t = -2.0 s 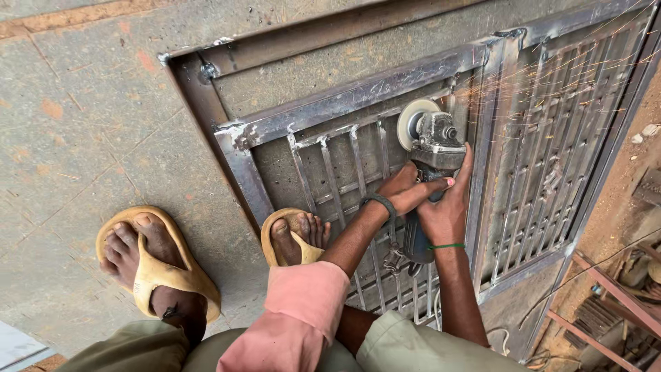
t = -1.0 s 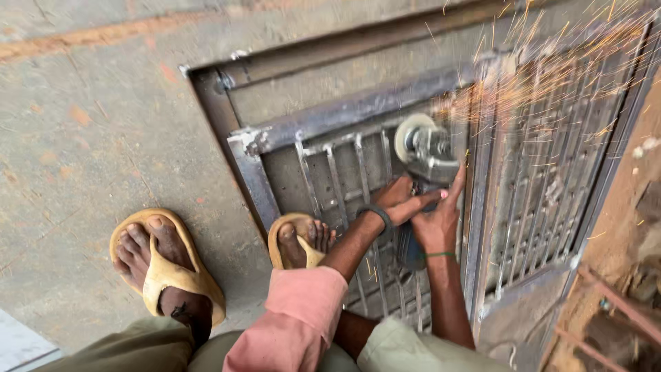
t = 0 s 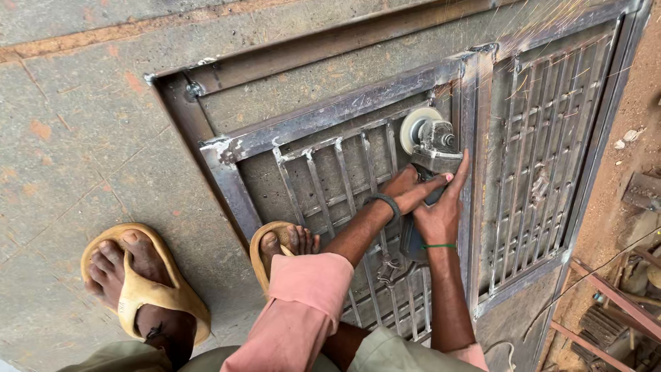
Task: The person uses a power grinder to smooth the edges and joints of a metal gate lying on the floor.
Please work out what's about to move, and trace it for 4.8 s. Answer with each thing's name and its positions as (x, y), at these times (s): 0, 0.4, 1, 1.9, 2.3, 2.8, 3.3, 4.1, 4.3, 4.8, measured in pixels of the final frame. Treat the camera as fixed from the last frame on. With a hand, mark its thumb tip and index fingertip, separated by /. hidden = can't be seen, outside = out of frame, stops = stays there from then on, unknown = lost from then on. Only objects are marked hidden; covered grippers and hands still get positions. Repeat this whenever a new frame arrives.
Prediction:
angle grinder: (431, 178) (432, 180) (439, 176) (448, 172) (450, 169) (443, 173) (440, 177) (435, 174) (434, 177) (448, 181)
left hand: (448, 181)/(432, 178) (455, 183)/(430, 178) (460, 169)/(441, 177) (459, 154)/(454, 176) (460, 152)/(451, 175) (461, 161)/(447, 172) (462, 166)/(441, 171) (459, 165)/(434, 173) (452, 170)/(442, 174) (470, 175)/(444, 189)
right hand: (410, 189)/(471, 153) (412, 188)/(474, 155) (425, 180)/(470, 146) (439, 183)/(472, 143) (441, 178)/(471, 134) (428, 175)/(476, 142) (430, 177)/(479, 149) (423, 175)/(463, 152) (415, 179)/(467, 147) (433, 191)/(493, 150)

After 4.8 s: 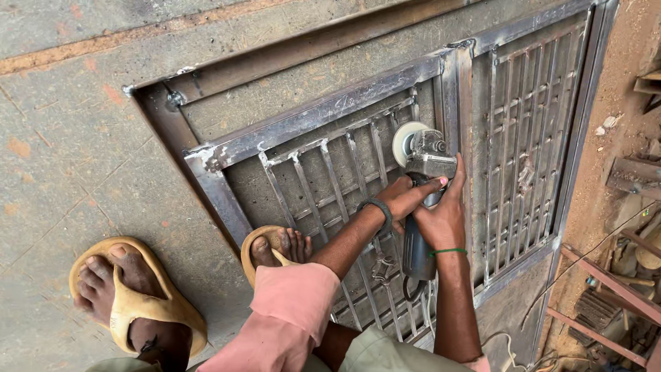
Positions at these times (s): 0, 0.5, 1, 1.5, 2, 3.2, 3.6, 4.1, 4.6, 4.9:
angle grinder: (426, 188) (435, 178) (438, 164) (438, 162) (429, 169) (432, 165) (433, 162) (435, 161) stops
left hand: (444, 182)/(423, 196) (456, 174)/(434, 183) (461, 161)/(433, 177) (462, 157)/(439, 164) (450, 159)/(430, 162) (451, 168)/(423, 166) (453, 164)/(431, 158) (456, 160)/(430, 170) (453, 153)/(445, 155) (450, 156)/(443, 152)
right hand: (411, 200)/(465, 157) (421, 184)/(476, 142) (425, 167)/(478, 133) (420, 165)/(477, 129) (411, 174)/(463, 126) (416, 166)/(468, 136) (418, 161)/(472, 133) (420, 159)/(474, 130) (419, 158)/(474, 121) (420, 161)/(474, 125)

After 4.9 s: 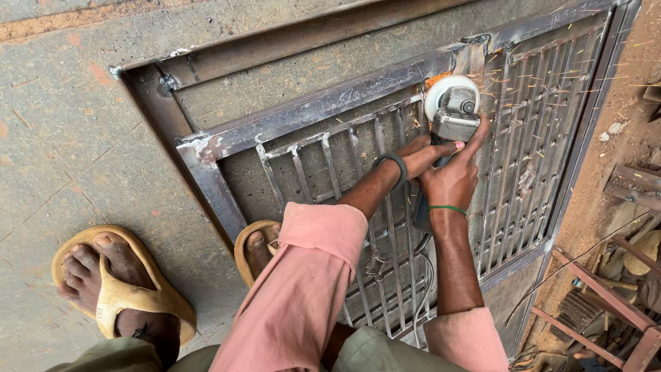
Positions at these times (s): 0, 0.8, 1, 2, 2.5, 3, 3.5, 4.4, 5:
angle grinder: (446, 148) (440, 144) (432, 142) (444, 144) (443, 130) (442, 144) (434, 169) (341, 132) (317, 135)
left hand: (460, 147)/(451, 143) (449, 139)/(448, 133) (448, 141)/(425, 129) (439, 164)/(423, 140) (438, 152)/(419, 128) (448, 191)/(417, 138) (409, 246)/(423, 187) outside outside
right hand: (428, 151)/(488, 115) (419, 142)/(477, 108) (414, 146)/(474, 107) (424, 146)/(460, 138) (423, 136)/(465, 117) (425, 150)/(453, 134) (435, 155)/(425, 153) (317, 145)/(337, 118) (306, 144)/(342, 94)

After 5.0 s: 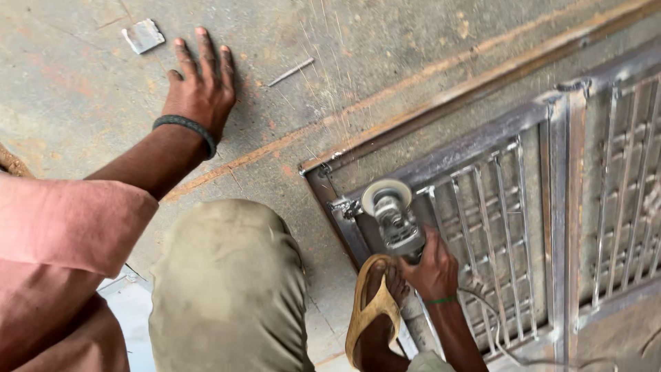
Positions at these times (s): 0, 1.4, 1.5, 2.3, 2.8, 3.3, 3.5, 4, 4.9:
angle grinder: (407, 250) (561, 249) (555, 239) (609, 276) (579, 247) (540, 231) (542, 224) (543, 217) (549, 213)
left hand: (207, 97)/(225, 49) (221, 152)/(221, 114) (219, 165)/(219, 128) (483, 197)/(499, 172) (537, 302)/(541, 292) (565, 234)/(554, 230) (558, 224)/(548, 221) (558, 214)/(546, 214) (571, 203)/(532, 206)
right hand: (399, 254)/(427, 223) (551, 252)/(545, 241) (550, 239)/(539, 233) (636, 281)/(598, 246) (605, 240)/(577, 223) (527, 230)/(546, 221) (525, 225)/(558, 213) (538, 213)/(559, 208) (547, 205)/(564, 202)

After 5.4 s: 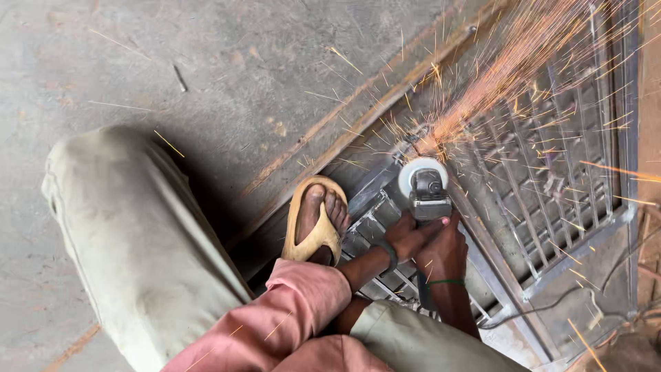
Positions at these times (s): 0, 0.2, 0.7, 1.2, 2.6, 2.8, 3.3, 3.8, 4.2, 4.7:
angle grinder: (430, 225) (431, 224) (432, 221) (431, 223) (440, 226) (439, 227) (440, 225) (442, 233) stops
left hand: (442, 223)/(415, 222) (443, 220)/(421, 218) (445, 216)/(420, 217) (444, 218)/(423, 217) (455, 223)/(427, 219) (453, 223)/(426, 219) (455, 223)/(426, 218) (456, 226)/(438, 215) (447, 230)/(448, 222) (459, 233)/(419, 214)

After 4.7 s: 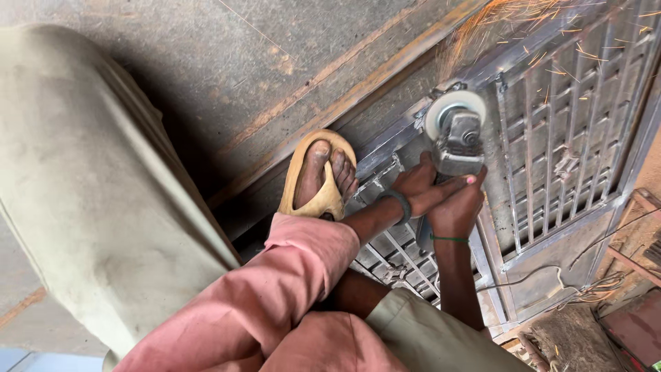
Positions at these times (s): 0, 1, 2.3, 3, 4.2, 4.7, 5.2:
angle grinder: (450, 178) (448, 215) (456, 197) (452, 205) (466, 190) (451, 191) (498, 152)
left hand: (472, 182)/(425, 157) (470, 218)/(433, 208) (477, 197)/(443, 190) (477, 206)/(439, 191) (496, 191)/(456, 174) (450, 201)/(421, 184) (224, 31)/(200, 27)
right hand: (429, 177)/(467, 161) (447, 219)/(456, 191) (457, 213)/(464, 171) (453, 216)/(450, 186) (465, 185)/(504, 157) (448, 195)/(482, 157) (468, 164)/(537, 133)

